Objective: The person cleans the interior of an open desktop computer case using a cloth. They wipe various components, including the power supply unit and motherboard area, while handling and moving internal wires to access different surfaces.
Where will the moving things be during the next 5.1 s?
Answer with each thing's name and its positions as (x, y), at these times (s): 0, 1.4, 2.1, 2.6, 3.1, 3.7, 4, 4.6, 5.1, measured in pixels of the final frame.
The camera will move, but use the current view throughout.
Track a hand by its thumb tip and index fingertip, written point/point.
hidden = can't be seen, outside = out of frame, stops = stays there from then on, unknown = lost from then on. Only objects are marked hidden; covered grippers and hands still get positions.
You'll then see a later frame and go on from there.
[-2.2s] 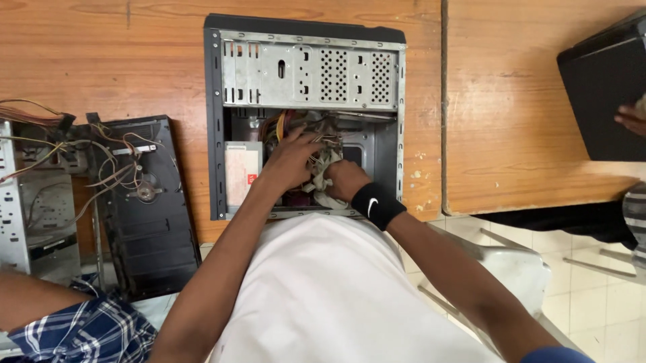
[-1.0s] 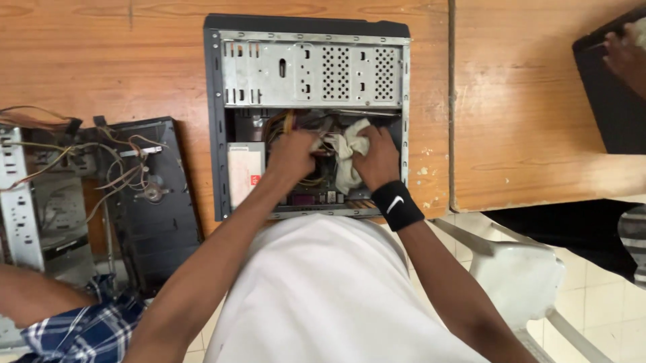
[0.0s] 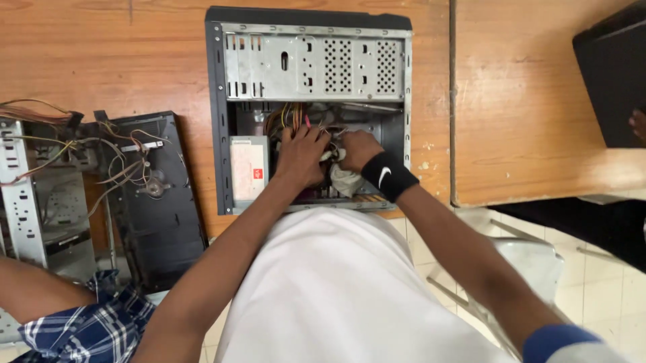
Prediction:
off-white cleaning cloth: (343, 175) (323, 176) (305, 176) (284, 182) (305, 164) (302, 176) (299, 169) (312, 169) (277, 184)
left hand: (317, 169)/(326, 138) (285, 134)/(296, 118) (282, 131)/(291, 114) (281, 131)/(292, 114) (279, 134)/(290, 114) (280, 131)/(289, 115) (280, 134)/(291, 116) stops
right hand: (343, 169)/(349, 155) (328, 177)/(324, 166) (314, 190)/(310, 176) (305, 194)/(296, 190) (325, 159)/(336, 159) (321, 183)/(316, 173) (307, 169)/(315, 157) (309, 156)/(315, 156) (283, 190)/(279, 176)

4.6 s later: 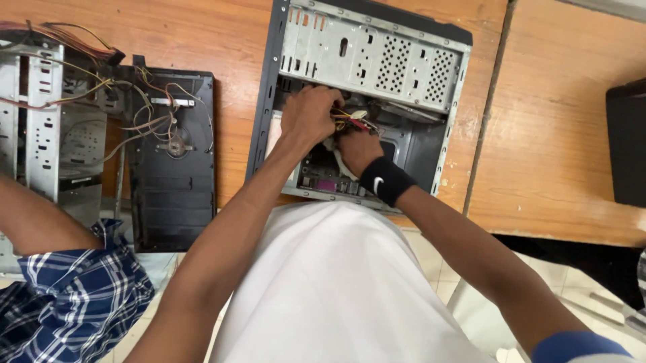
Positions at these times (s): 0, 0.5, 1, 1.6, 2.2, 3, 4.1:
off-white cleaning cloth: (339, 161) (307, 168) (321, 166) (319, 175) (314, 170) (314, 183) (347, 142)
right hand: (340, 148)/(344, 150) (312, 175)/(310, 161) (335, 172)/(328, 156) (343, 186)/(327, 178) (321, 184)/(305, 166) (330, 188)/(316, 180) (367, 146)/(364, 141)

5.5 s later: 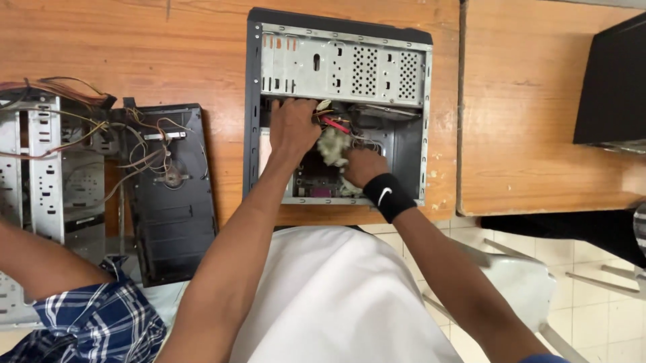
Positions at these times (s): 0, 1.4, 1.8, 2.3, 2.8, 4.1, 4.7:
off-white cleaning cloth: (334, 149) (327, 144) (340, 153) (336, 162) (335, 162) (367, 163) (344, 170)
right hand: (346, 171)/(348, 164) (333, 154)/(336, 150) (344, 170)/(355, 149) (340, 180)/(344, 149) (339, 166)/(339, 157) (378, 156)/(386, 151) (343, 188)/(351, 181)

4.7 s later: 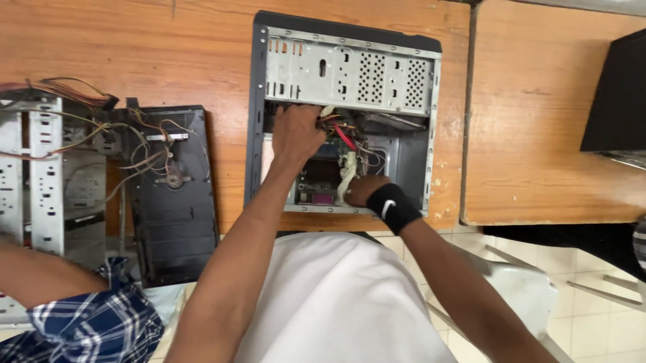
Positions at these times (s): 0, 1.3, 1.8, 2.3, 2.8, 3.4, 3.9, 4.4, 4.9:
off-white cleaning cloth: (347, 175) (350, 159) (349, 159) (382, 192) (389, 165) (392, 161) (388, 142) stops
bundle of multicolored power wires: (337, 130) (336, 129) (336, 130) (336, 132) (339, 135) (324, 137) (326, 136) (327, 131) (322, 134)
left hand: (311, 130)/(317, 119) (315, 131)/(319, 122) (320, 131)/(321, 119) (315, 130)/(319, 122) (323, 142)/(324, 119) (393, 158)/(402, 149) (363, 169)/(353, 124) (356, 146)/(372, 132) (358, 151)/(362, 129)
right hand: (346, 194)/(354, 187) (347, 177)/(357, 150) (340, 186)/(353, 156) (401, 190)/(405, 187) (403, 183)/(410, 170) (384, 181)/(391, 176) (381, 176)/(397, 143) (383, 163)/(385, 142) (367, 157)/(381, 136)

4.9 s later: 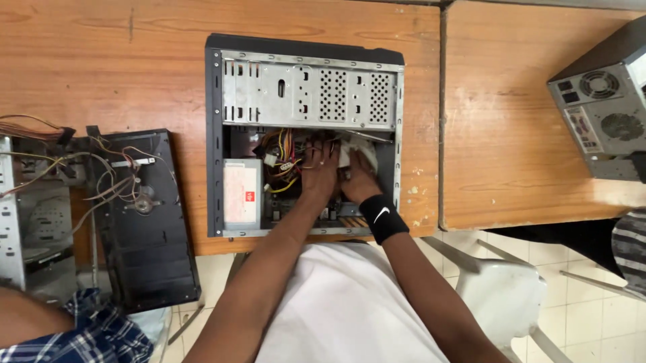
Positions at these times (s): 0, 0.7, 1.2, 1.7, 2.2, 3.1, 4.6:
off-white cleaning cloth: (358, 154) (370, 153) (362, 153) (342, 147) (346, 183) (345, 194) (344, 214)
right hand: (339, 173)/(353, 150) (342, 162)/(345, 149) (346, 176)/(346, 142) (348, 163)/(343, 141) (355, 200)/(358, 194) (354, 211)/(361, 205) (346, 214)/(344, 202)

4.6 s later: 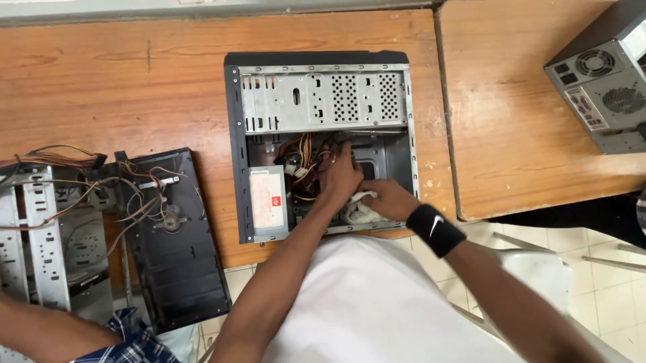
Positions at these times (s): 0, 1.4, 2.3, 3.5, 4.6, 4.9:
off-white cleaning cloth: (360, 208) (401, 154) (360, 151) (366, 160) (362, 144) (296, 149)
bundle of multicolored power wires: (305, 161) (311, 167) (312, 167) (309, 165) (293, 178) (283, 187)
left hand: (355, 167)/(347, 142) (350, 145)/(338, 132) (342, 141)/(334, 134) (329, 141)/(331, 140) (320, 152)/(325, 149) (249, 135)/(251, 129)
right hand: (363, 207)/(359, 197) (399, 165)/(417, 149) (367, 145)/(364, 140) (380, 150)/(375, 149) (378, 136)/(370, 135) (305, 157)/(306, 147)

